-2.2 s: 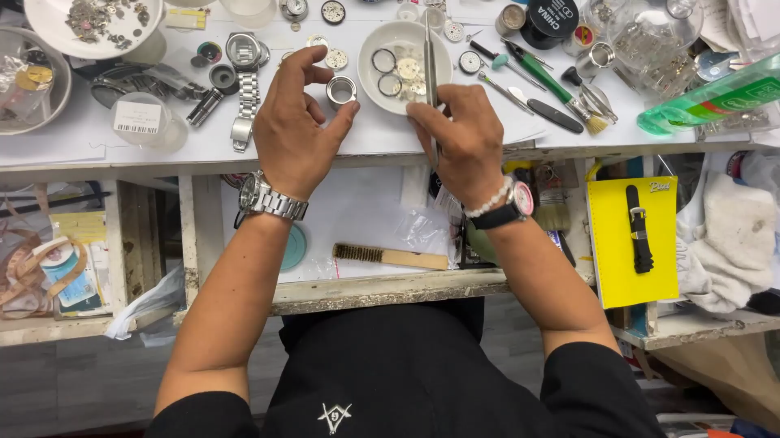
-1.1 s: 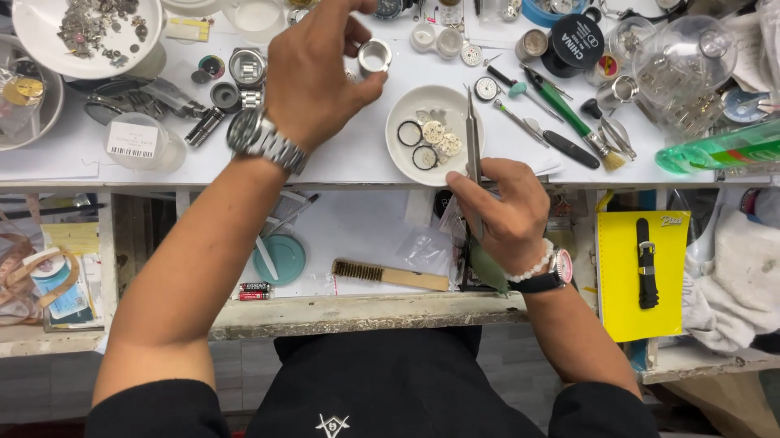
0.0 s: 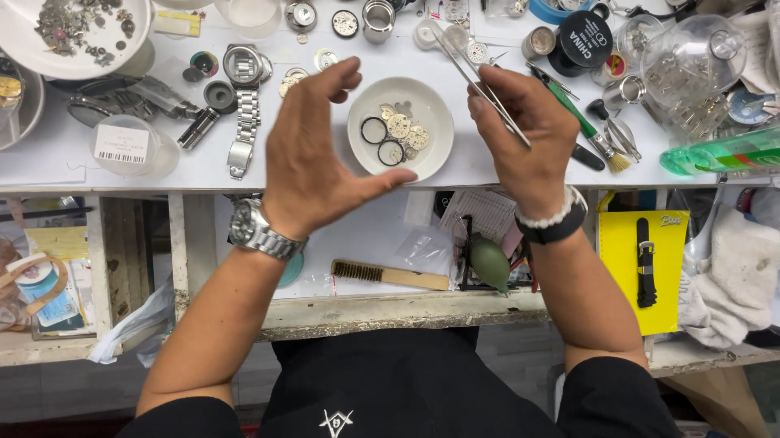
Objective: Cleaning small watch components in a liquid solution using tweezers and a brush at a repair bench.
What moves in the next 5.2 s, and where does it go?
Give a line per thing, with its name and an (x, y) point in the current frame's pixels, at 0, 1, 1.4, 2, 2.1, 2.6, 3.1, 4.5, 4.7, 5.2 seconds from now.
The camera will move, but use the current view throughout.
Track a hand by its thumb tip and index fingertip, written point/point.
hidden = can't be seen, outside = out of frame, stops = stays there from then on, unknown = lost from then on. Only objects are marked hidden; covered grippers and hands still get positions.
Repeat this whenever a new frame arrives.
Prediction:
steel tweezers: (480, 85) (455, 65) (455, 67) (477, 91) (477, 122) (444, 270) (229, 258) (302, 156) (277, 144) (303, 153)
green-handled brush: (576, 114) (576, 114) (576, 114) (576, 114) (576, 114) (576, 114) (576, 114) (533, 140) (475, 136) (476, 119)
left hand: (421, 174)/(351, 66) (403, 194)/(312, 51) (402, 190)/(313, 49) (404, 192)/(312, 51) (406, 191)/(313, 51) (415, 233)/(420, 214) (273, 243)/(272, 220) (345, 155)/(340, 137) (319, 142)/(316, 133) (338, 152)/(337, 141)
right hand: (475, 99)/(486, 70) (450, 73)/(457, 52) (450, 74)/(455, 53) (477, 95)/(478, 79) (475, 126)/(479, 109) (431, 256)/(431, 242) (572, 167)/(571, 163) (484, 136)/(483, 125) (429, 143)/(432, 137) (430, 127)/(435, 124)

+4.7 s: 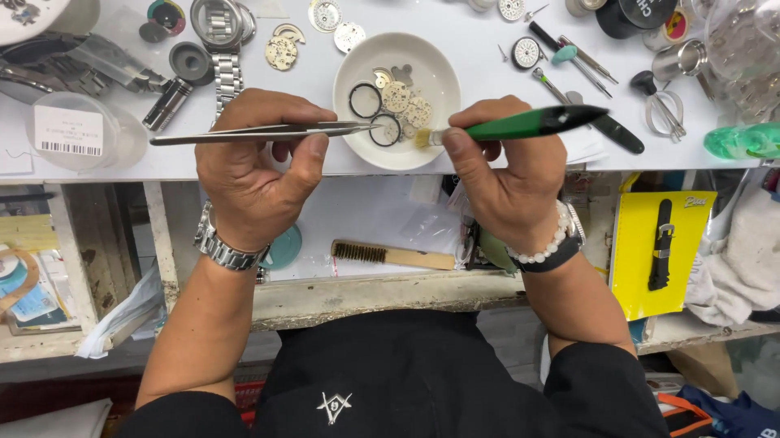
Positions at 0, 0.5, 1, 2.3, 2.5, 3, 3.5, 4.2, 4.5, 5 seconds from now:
steel tweezers: (266, 134) (298, 144) (264, 129) (324, 83) (341, 76) (296, 121) (299, 125) stops
green-handled brush: (512, 127) (523, 106) (533, 105) (500, 101) (517, 119) (500, 105) (501, 107) (522, 110) (527, 112) (530, 114)
black plastic ring: (366, 101) (366, 101) (366, 101) (391, 52) (422, 56) (425, 62) stops
black plastic ring: (385, 130) (385, 130) (385, 130) (374, 88) (395, 74) (396, 85) stops
left hand: (318, 130)/(315, 118) (342, 143)/(341, 129) (315, 123)/(309, 116) (349, 75)/(343, 68) (375, 75)/(368, 60) (338, 121)/(328, 104) (335, 123)/(332, 112) (338, 118)/(328, 104) (335, 127)/(329, 113) (335, 123)/(329, 112)
right hand: (453, 132)/(456, 123) (456, 112)/(461, 108) (469, 100)/(474, 91) (452, 92)/(456, 81) (456, 117)/(455, 107) (440, 115)/(441, 112) (443, 117)/(443, 111) (463, 114)/(463, 106) (466, 116)/(468, 107) (472, 117)/(475, 108)

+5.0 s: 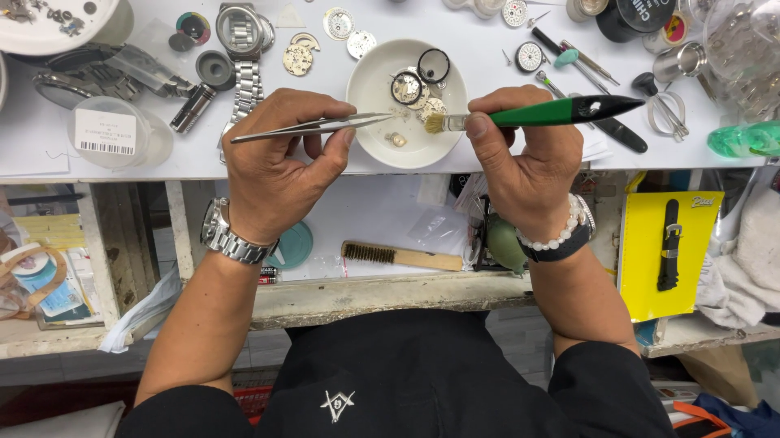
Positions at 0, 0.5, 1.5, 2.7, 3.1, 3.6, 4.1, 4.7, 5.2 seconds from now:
steel tweezers: (313, 128) (312, 129) (313, 116) (275, 125) (316, 135) (358, 186) (349, 183) (308, 175) (304, 185)
green-handled brush: (534, 114) (538, 113) (539, 109) (458, 127) (546, 105) (522, 87) (534, 72) (478, 87) (505, 86)
round watch movement plate: (433, 111) (433, 111) (433, 111) (433, 111) (433, 111) (433, 111) (419, 107) (391, 96) (383, 103)
left hand: (348, 123)/(342, 113) (347, 124)/(341, 113) (339, 103)/(336, 98) (317, 120)/(308, 105) (355, 132)/(344, 110) (377, 174)/(387, 163) (363, 161)/(369, 160) (328, 167)/(324, 160) (327, 176)/(322, 170)
right hand: (477, 116)/(481, 108) (480, 113)/(482, 105) (482, 108)/(484, 96) (413, 128)/(416, 114) (491, 99)/(494, 89) (471, 88)/(472, 90) (479, 77)/(482, 84) (427, 97)/(431, 93) (445, 95)/(448, 84)

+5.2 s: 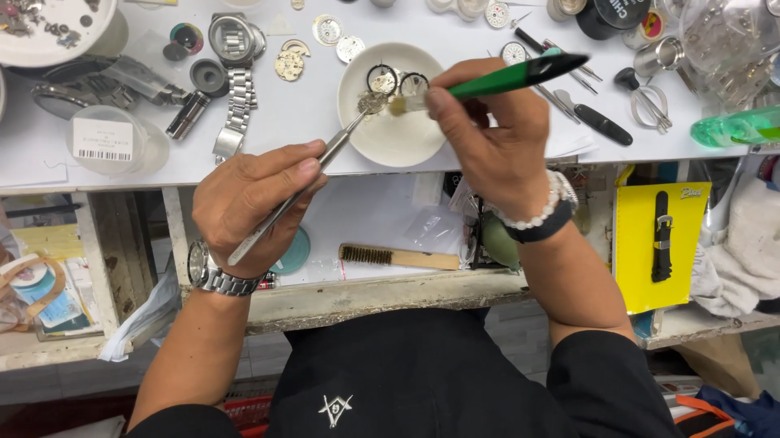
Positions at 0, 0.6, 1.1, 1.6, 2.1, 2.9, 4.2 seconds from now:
steel tweezers: (299, 186) (356, 187) (354, 177) (349, 181) (350, 178) (350, 178) (355, 174)
green-handled brush: (489, 84) (491, 56) (470, 52) (463, 54) (457, 52) (463, 46) (461, 54)
round watch movement plate: (372, 103) (410, 114) (411, 107) (405, 115) (404, 113) (411, 112) (427, 109)
left hand: (320, 177)/(315, 170) (358, 168)/(373, 163) (361, 160)/(374, 156) (356, 163)/(372, 159) (361, 161)/(371, 157) (362, 160)/(370, 156) (371, 165)/(377, 158)
right hand: (431, 95)/(434, 84) (448, 69)/(453, 74) (427, 75)/(434, 82) (407, 93)/(414, 97) (406, 88)/(409, 87) (415, 72)/(427, 80) (429, 68)/(440, 77)

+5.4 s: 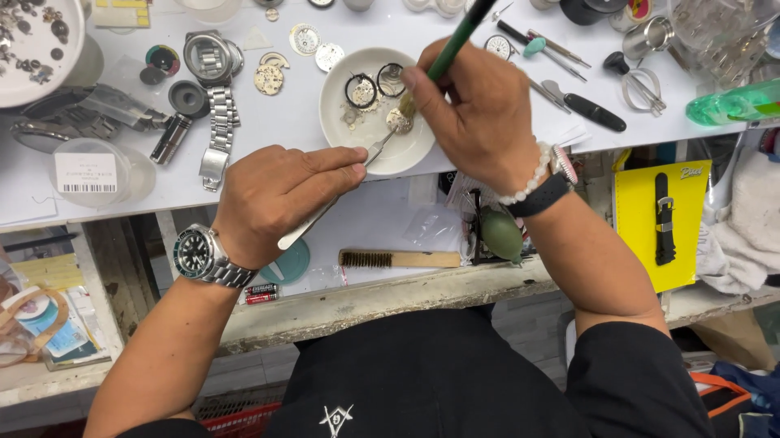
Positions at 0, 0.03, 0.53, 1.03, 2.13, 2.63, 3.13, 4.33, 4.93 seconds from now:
green-handled brush: (447, 52) (449, 57) (435, 61) (441, 57) (468, 59) (464, 58) (461, 52) (439, 55) (454, 40)
round watch movement plate: (400, 120) (398, 122) (396, 125) (396, 123) (383, 131) (379, 134) (375, 134) (391, 122) (393, 120)
right hand: (404, 82)/(408, 88) (406, 82)/(406, 89) (390, 104)/(398, 106) (390, 94)/(396, 94) (410, 96)/(419, 95) (412, 78)/(427, 81) (420, 64)/(437, 67) (387, 98)/(395, 98) (402, 74)/(416, 74)

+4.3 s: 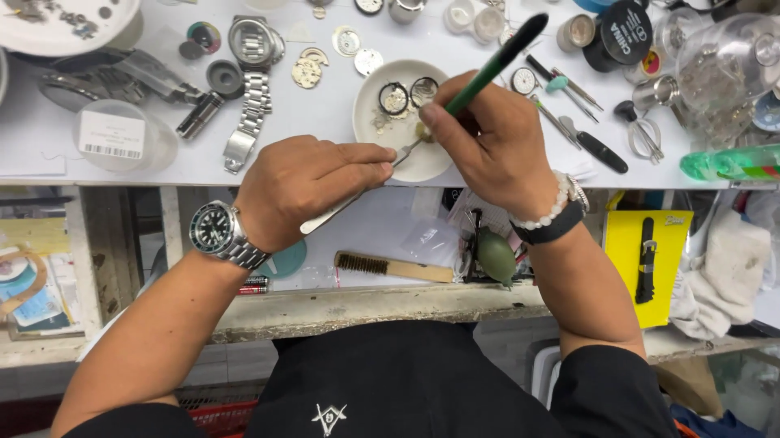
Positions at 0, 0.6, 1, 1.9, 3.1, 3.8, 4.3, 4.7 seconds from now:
steel tweezers: (361, 185) (364, 182) (364, 184) (367, 183) (368, 185) (369, 185) (370, 186) (336, 127)
green-handled brush: (483, 75) (497, 64) (497, 66) (481, 65) (480, 76) (481, 81) (492, 83) (525, 80)
left hand: (374, 172)/(387, 166) (377, 171)/(386, 165) (375, 173)/(386, 169) (383, 172)/(391, 169) (382, 171)/(389, 168) (382, 170)/(389, 169) (382, 172)/(388, 171) (371, 133)/(362, 117)
right hand: (427, 108)/(433, 109) (444, 88)/(455, 90) (440, 94)/(450, 95) (445, 96)/(449, 100) (443, 86)/(455, 93) (450, 89)/(463, 97) (452, 99)/(459, 104) (488, 80)/(492, 89)

